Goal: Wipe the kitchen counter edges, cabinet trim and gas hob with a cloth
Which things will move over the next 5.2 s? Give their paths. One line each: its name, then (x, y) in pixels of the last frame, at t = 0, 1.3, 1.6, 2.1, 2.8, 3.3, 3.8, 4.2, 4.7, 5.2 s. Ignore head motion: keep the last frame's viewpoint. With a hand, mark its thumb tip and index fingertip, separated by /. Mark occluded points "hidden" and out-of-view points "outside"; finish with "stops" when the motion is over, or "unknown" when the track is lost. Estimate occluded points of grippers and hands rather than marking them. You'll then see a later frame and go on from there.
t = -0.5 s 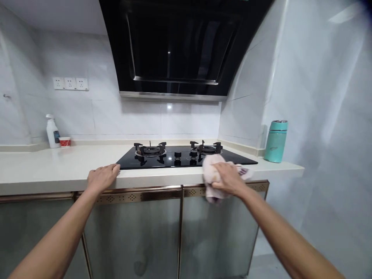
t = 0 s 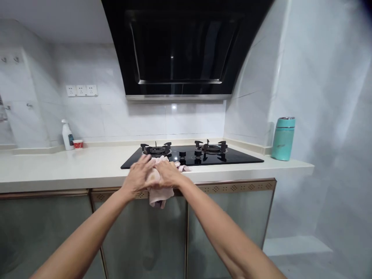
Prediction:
pale pink cloth with purple markings: (159, 180) (107, 186) (108, 188) (193, 179) (133, 186) (134, 184) (135, 182) (145, 181) (196, 177) (150, 180)
left hand: (154, 176)/(151, 161) (105, 195)/(107, 173) (108, 193)/(109, 175) (196, 186)/(196, 170) (135, 190)/(135, 171) (134, 187)/(132, 171) (136, 186)/(133, 171) (152, 187)/(147, 170) (201, 184)/(202, 167) (149, 188)/(149, 169)
right hand: (154, 187)/(153, 168) (206, 173)/(205, 172) (205, 171)/(205, 173) (207, 176)/(206, 173) (201, 177)/(205, 171) (203, 184)/(205, 169) (203, 184)/(205, 169) (203, 184)/(205, 169) (207, 181)/(206, 169) (209, 181)/(205, 170)

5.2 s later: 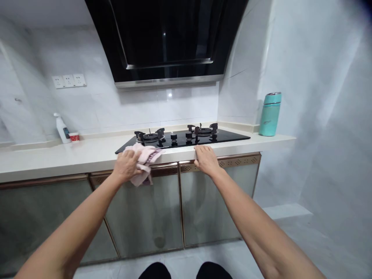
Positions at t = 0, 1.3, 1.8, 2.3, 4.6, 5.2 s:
pale pink cloth with purple markings: (143, 162) (172, 163) (208, 229) (226, 161) (143, 177) (181, 201)
left hand: (143, 169)/(141, 153) (173, 168)/(173, 161) (203, 212)/(206, 213) (186, 208)/(185, 209) unknown
right hand: (197, 159)/(194, 150) (209, 233)/(206, 219) (210, 219)/(209, 210) (219, 161)/(225, 159) (145, 186)/(142, 177) (184, 191)/(183, 186)

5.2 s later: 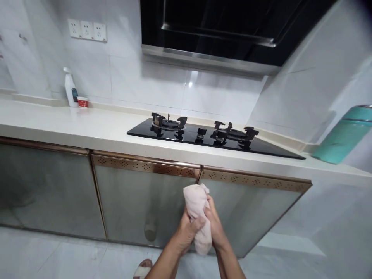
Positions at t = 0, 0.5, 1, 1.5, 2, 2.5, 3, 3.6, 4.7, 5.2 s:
pale pink cloth with purple markings: (198, 213) (129, 164) (191, 181) (102, 162) (145, 171) (103, 165) (155, 173) (95, 166) (107, 191) (122, 188)
left hand: (201, 215)/(197, 197) (143, 171)/(125, 161) (197, 185)/(200, 179) (107, 159)/(96, 153) (144, 167)/(138, 159) (106, 161)/(100, 155) (153, 171)/(149, 163) (100, 166)/(89, 159) (110, 190)/(99, 184) unknown
right hand: (205, 203)/(201, 193) (219, 206)/(214, 201) (207, 200)/(205, 197) (203, 204)/(200, 201) (195, 204)/(192, 203) (197, 205)/(193, 204) (195, 204)/(192, 202) (211, 188)/(227, 181) (212, 189)/(230, 182) (212, 189)/(230, 181)

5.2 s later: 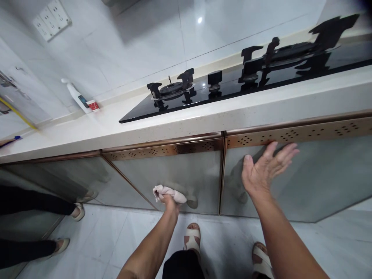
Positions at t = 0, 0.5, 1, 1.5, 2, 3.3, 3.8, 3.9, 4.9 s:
pale pink cloth with purple markings: (144, 176) (156, 172) (217, 175) (218, 202) (230, 177) (250, 157) (301, 166) (269, 161) hidden
right hand: (246, 158)/(276, 142) (242, 158)/(275, 142) (252, 161)/(273, 140) (254, 163)/(268, 143) (232, 179)/(228, 161) (241, 165)/(262, 148) (283, 167)/(321, 170) (247, 169)/(273, 158) unknown

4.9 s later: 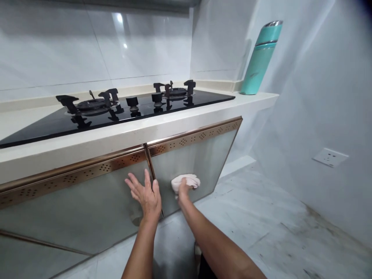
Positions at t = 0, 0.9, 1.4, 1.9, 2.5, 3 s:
pale pink cloth with purple markings: hidden hidden (226, 140) (162, 168) (218, 162) hidden

